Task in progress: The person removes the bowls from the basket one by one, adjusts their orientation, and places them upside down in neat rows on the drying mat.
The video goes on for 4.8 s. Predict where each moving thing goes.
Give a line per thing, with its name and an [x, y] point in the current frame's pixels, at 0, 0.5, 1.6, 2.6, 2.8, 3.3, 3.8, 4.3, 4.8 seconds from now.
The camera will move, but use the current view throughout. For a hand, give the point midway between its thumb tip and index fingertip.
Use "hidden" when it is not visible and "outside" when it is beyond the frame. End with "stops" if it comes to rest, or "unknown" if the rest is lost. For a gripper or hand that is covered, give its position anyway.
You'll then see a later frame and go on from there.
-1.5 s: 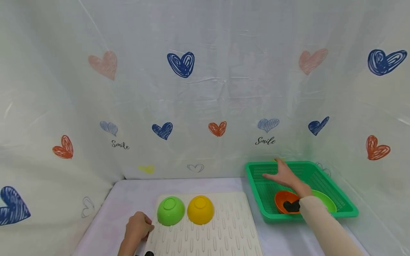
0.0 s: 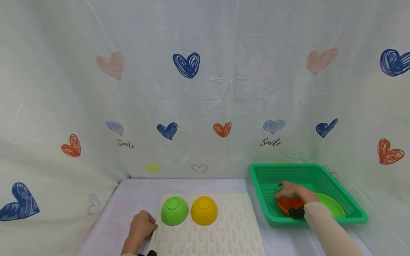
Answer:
orange plastic bowl: [290, 204] [286, 198] [280, 190] [263, 182] [256, 184] [236, 196] [225, 206] stops
left hand: [151, 230] [151, 231] [151, 231] [151, 232] [151, 232] [151, 233] [151, 233] [149, 224] [175, 201]
right hand: [277, 194] [276, 191] [277, 189] [260, 182] [253, 185] [233, 197] [222, 207] stops

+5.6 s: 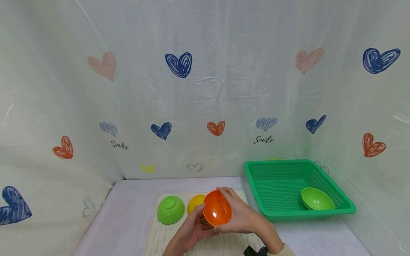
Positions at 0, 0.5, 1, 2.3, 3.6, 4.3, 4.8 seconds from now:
orange plastic bowl: [217, 208] [220, 209] [221, 204] [231, 210] [233, 205] stops
left hand: [209, 209] [211, 210] [218, 209] [223, 214] [225, 207] [180, 192] [145, 210]
right hand: [213, 209] [214, 207] [223, 199] [234, 212] [233, 206] stops

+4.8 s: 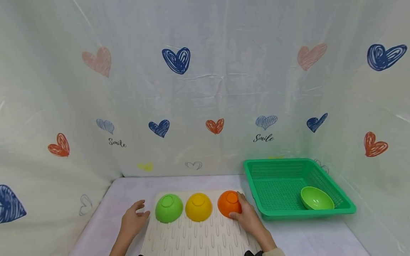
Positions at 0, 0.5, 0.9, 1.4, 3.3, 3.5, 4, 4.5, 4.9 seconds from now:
green plastic bowl: [317, 199] [317, 199] [317, 199] [317, 199] [313, 200] [305, 196] [280, 187] [278, 186] [276, 184]
left hand: [142, 208] [146, 225] [146, 226] stops
right hand: [232, 205] [232, 203] [230, 193] [246, 168] [302, 192] [295, 189] [273, 180] stops

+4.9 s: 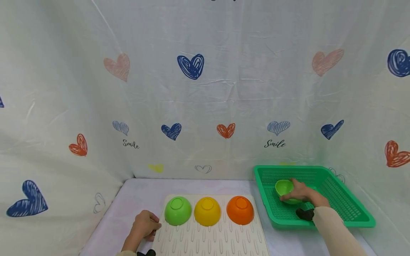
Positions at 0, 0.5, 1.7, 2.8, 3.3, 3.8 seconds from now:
green plastic bowl: [288, 191] [287, 184] [260, 194] [221, 221] [215, 225] [211, 227]
left hand: [155, 229] [155, 229] [155, 229] [155, 229] [155, 228] [174, 213]
right hand: [286, 190] [285, 184] [259, 194] [218, 222] [211, 228] [207, 229]

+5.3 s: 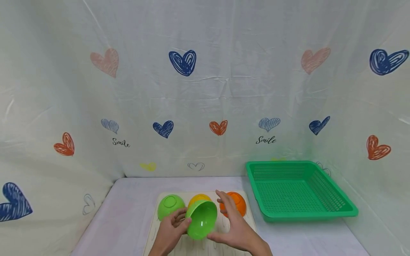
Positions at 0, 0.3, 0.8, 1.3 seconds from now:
green plastic bowl: [202, 219] [195, 211] [201, 218] hidden
left hand: [188, 215] [189, 215] [197, 228] unknown
right hand: [210, 214] [216, 207] [205, 216] unknown

